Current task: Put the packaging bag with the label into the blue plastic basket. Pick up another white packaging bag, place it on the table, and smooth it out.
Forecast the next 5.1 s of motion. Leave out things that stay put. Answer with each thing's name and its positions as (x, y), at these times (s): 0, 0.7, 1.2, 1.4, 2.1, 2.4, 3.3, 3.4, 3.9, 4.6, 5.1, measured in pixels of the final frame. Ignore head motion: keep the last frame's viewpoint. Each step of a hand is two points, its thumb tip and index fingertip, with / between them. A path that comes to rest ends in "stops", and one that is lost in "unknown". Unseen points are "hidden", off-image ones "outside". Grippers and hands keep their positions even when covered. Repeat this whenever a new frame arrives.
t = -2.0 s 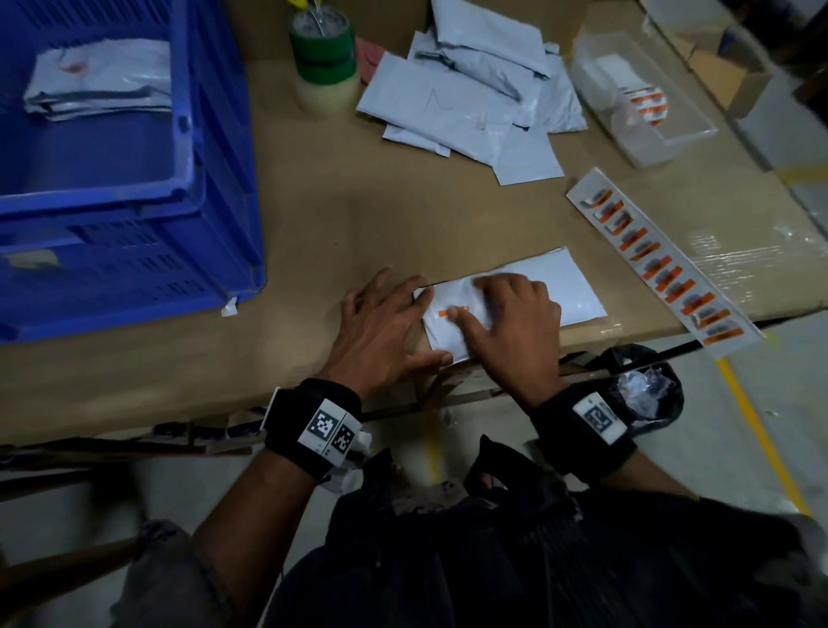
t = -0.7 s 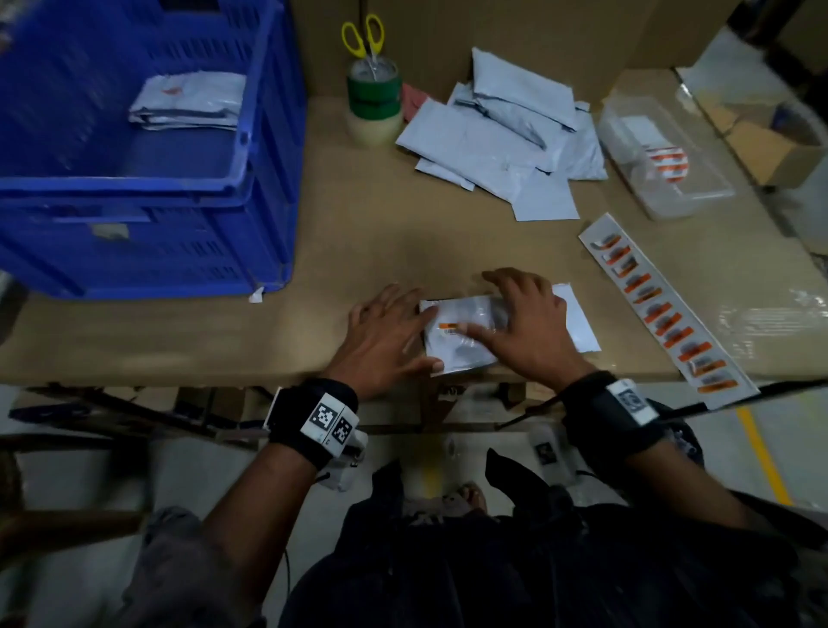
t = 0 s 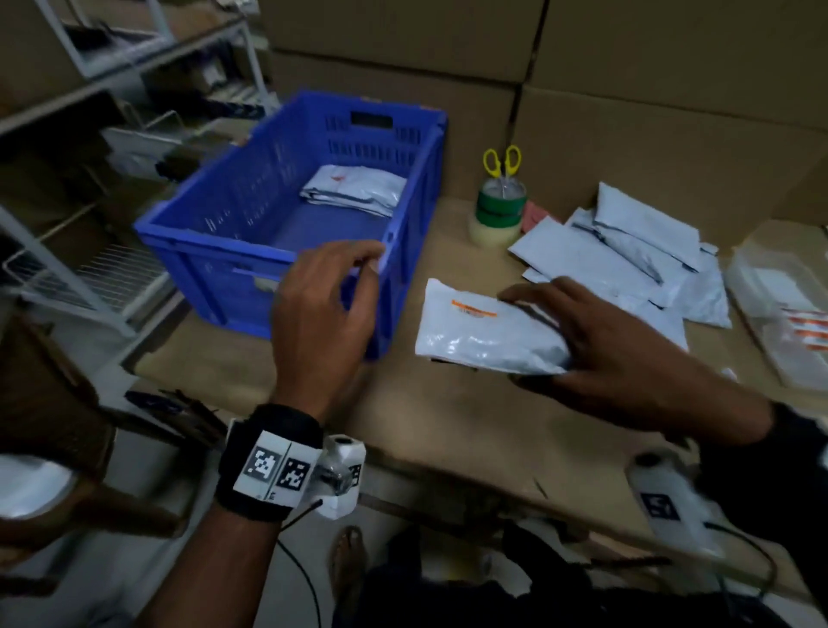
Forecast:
white packaging bag: (498, 334) (337, 166) (345, 174) (340, 172) (355, 175) stops
white packaging bag: (648, 224) (648, 224) (648, 224) (648, 224) (648, 224) (648, 224) (626, 221) (622, 221) (637, 200) (597, 421) (578, 446)
left hand: (363, 263)/(371, 248) (228, 201)/(228, 196) (222, 200)/(220, 188) (220, 198)/(218, 187) (210, 184)/(214, 190) (415, 294)/(415, 273) (539, 454)/(515, 373) (538, 454)/(517, 371) (540, 453)/(517, 369) (491, 402)/(492, 370) (542, 439)/(546, 416)
right hand: (511, 381)/(496, 299) (334, 173)/(347, 146) (335, 190)/(359, 160) (322, 168)/(356, 157) (364, 220)/(363, 190) (514, 326)/(518, 271) (613, 237)/(650, 198) (609, 232)/(647, 203) (631, 202)/(656, 196) (551, 453)/(589, 390) (580, 448)/(582, 418)

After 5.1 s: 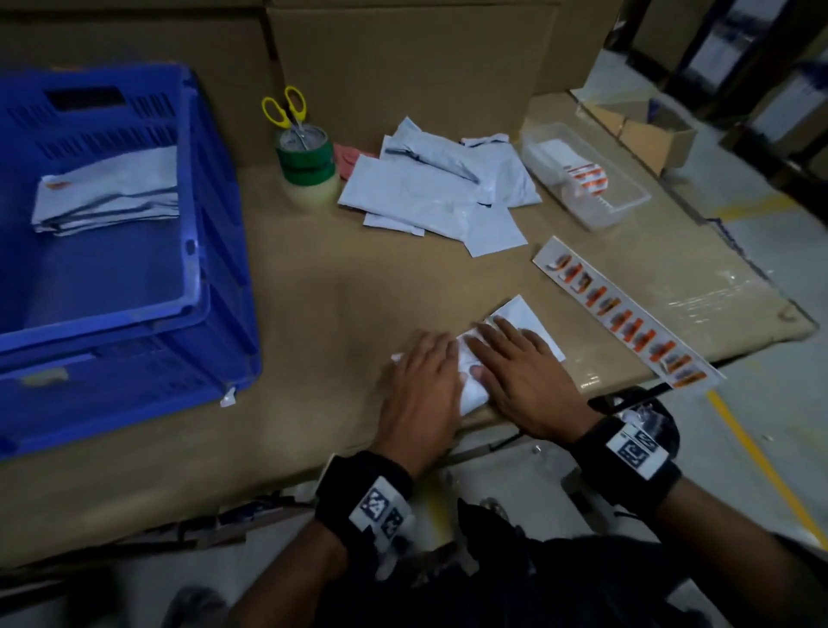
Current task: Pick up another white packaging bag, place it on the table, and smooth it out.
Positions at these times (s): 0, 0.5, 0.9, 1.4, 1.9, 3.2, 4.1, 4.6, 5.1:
white packaging bag: (479, 356) (470, 357) (469, 360) (468, 359) (473, 357) (468, 364) (473, 375) (478, 370) (469, 372)
left hand: (451, 374)/(445, 351) (463, 383)/(444, 344) (462, 386)/(442, 349) (464, 389)/(445, 351) (469, 380)/(444, 348) (447, 401)/(419, 353) (417, 400)/(415, 350) (440, 389)/(429, 357) (446, 404)/(425, 358)
right hand: (483, 363)/(474, 336) (476, 363)/(469, 328) (476, 369)/(472, 332) (476, 370)/(472, 330) (478, 381)/(462, 348) (476, 378)/(473, 337) (469, 378)/(468, 344) (469, 372)/(467, 338) (513, 378)/(515, 342)

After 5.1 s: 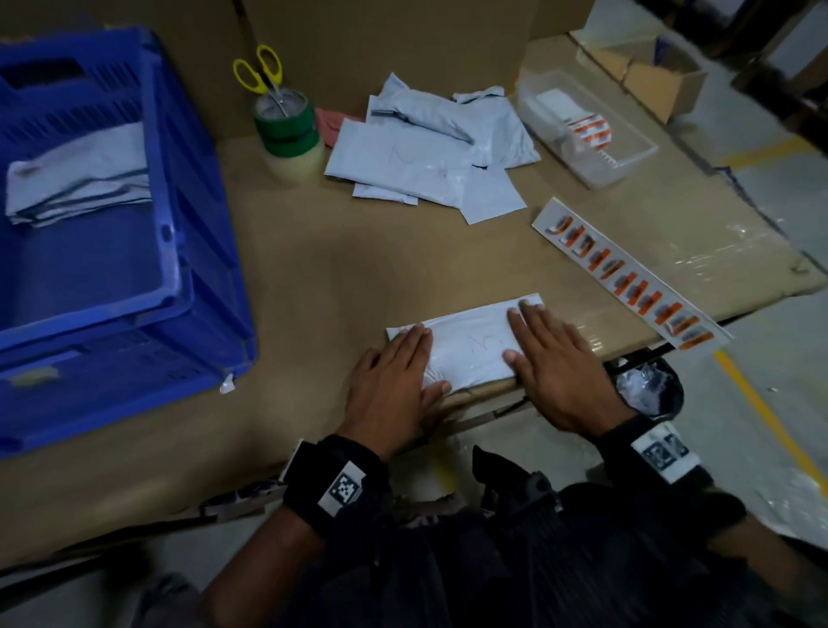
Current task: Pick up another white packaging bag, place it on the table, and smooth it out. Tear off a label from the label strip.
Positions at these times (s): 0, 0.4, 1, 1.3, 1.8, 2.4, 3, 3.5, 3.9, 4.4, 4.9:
white packaging bag: (468, 346) (489, 341) (482, 344) (481, 350) (480, 347) (481, 356) (580, 334) (743, 296) stops
strip of orange barcode labels: (627, 278) (627, 278) (627, 278) (627, 278) (627, 278) (627, 278) (623, 274) (603, 272) (655, 244) (638, 196) (595, 207)
left hand: (446, 379)/(423, 334) (451, 376)/(436, 330) (453, 386)/(420, 324) (433, 384)/(411, 328) (442, 392)/(412, 346) (445, 395)/(410, 335) (482, 322)/(464, 299) (570, 241)/(573, 240) (568, 198)/(584, 155) (566, 182)/(555, 189) (629, 192)/(618, 185)
right hand: (514, 350)/(515, 312) (479, 359)/(484, 322) (488, 362)/(490, 323) (482, 348)/(479, 311) (461, 356)/(452, 319) (455, 370)/(449, 329) (631, 286)/(627, 269) (613, 260)/(610, 242) (671, 239)/(657, 213) (687, 189)/(694, 147) (693, 183)/(687, 154)

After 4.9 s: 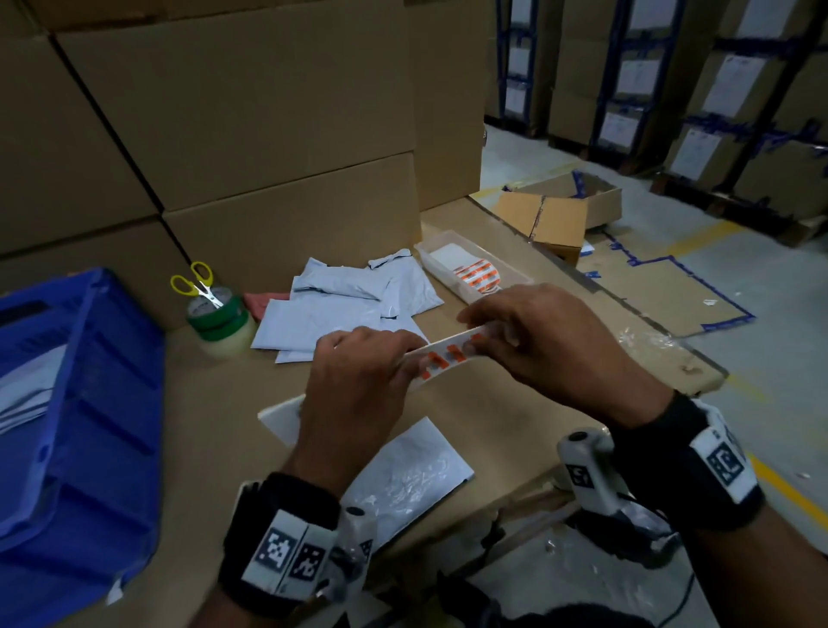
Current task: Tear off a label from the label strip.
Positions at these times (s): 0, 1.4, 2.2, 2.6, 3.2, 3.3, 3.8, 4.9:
strip of orange barcode labels: (433, 360) (429, 406) (449, 396) (457, 406) (430, 373) (430, 372) (437, 389) (523, 392)
single orange barcode label: hidden (431, 295) (424, 297) (422, 303) (442, 287) (445, 284) (494, 284) (556, 326)
left hand: (424, 359)/(419, 352) (397, 312)/(404, 316) (396, 301)/(410, 317) (404, 307)/(418, 323) (417, 307)/(402, 255) (419, 300)/(395, 257) (439, 295)/(416, 282) (477, 347)/(472, 321)
right hand: (474, 343)/(465, 321) (466, 293)/(481, 274) (436, 316)/(433, 298) (434, 319)/(436, 310) (448, 302)/(457, 293) (452, 294)/(462, 289) (488, 284)/(492, 292) (563, 324)/(563, 325)

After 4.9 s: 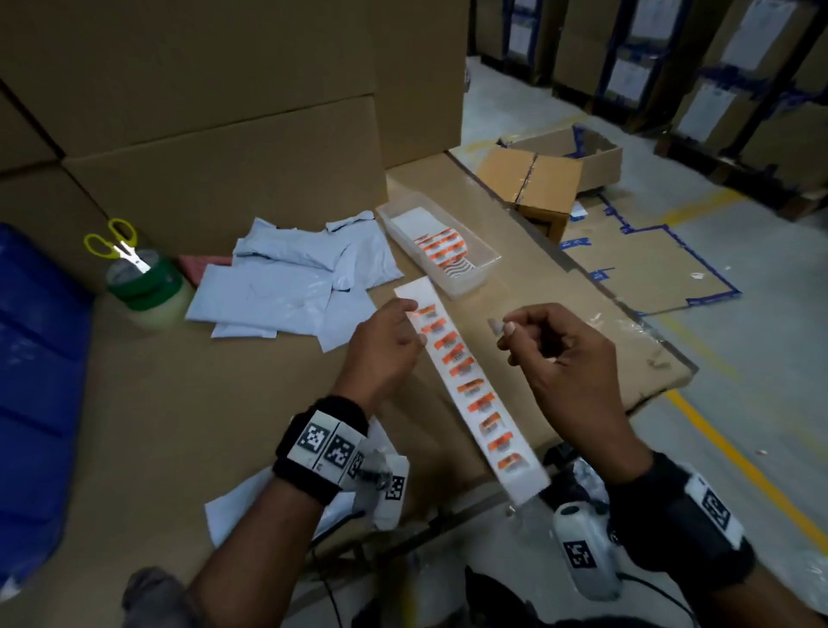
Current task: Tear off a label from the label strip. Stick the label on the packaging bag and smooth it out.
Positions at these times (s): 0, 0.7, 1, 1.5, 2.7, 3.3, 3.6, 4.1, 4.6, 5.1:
white packaging bag: (295, 495) (288, 505) (273, 510) (269, 512) (277, 507) (272, 508) (268, 510) stops
single orange barcode label: (498, 326) (346, 426) (269, 503) (270, 507) (257, 511) (253, 517) (251, 516) (258, 519) (268, 510) (272, 501)
left hand: (419, 338)/(417, 307) (225, 489)/(233, 476) (203, 536)/(212, 524) (210, 544)/(216, 533) (213, 546)/(214, 532) (219, 551)/(212, 535) stops
right hand: (507, 324)/(506, 326) (367, 422)/(345, 428) (283, 486)/(268, 501) (277, 500)/(264, 496) (252, 514)/(260, 516) (253, 518)/(257, 518) (248, 520)/(251, 506) (267, 526)/(250, 497) (266, 500)/(271, 522) (274, 496)/(277, 498)

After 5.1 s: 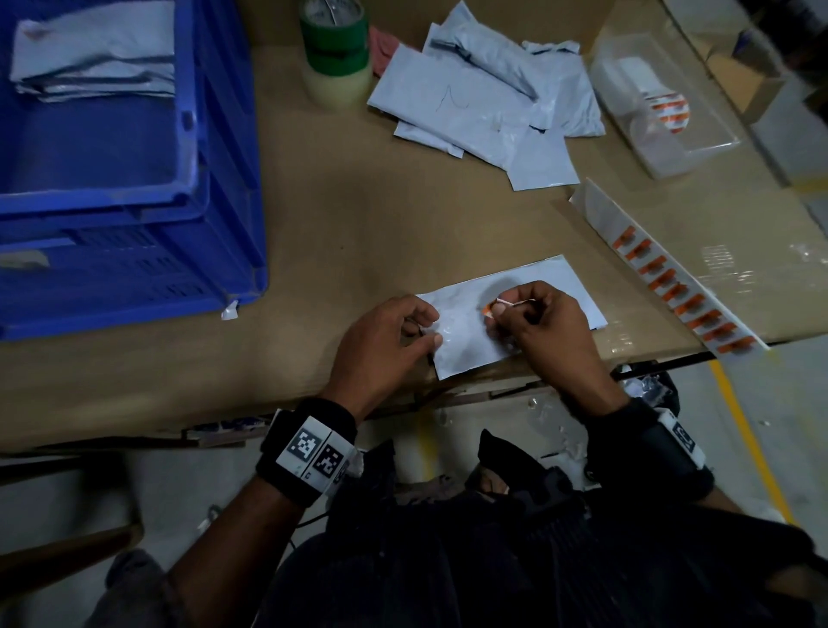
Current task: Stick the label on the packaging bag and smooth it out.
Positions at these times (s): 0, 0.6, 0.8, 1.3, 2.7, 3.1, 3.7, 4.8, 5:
single orange barcode label: (495, 308) (464, 316) (460, 318) stops
left hand: (439, 338)/(435, 323) (456, 357)/(437, 299) (455, 359)/(435, 303) (456, 358)/(438, 300) (456, 361)/(438, 310) stops
right hand: (499, 305)/(501, 307) (468, 312)/(474, 319) (465, 312)/(472, 319) (458, 314)/(474, 318) (505, 359)/(471, 312) (510, 370)/(474, 313) (514, 371)/(484, 316) (480, 339)/(469, 305) (475, 338)/(479, 308)

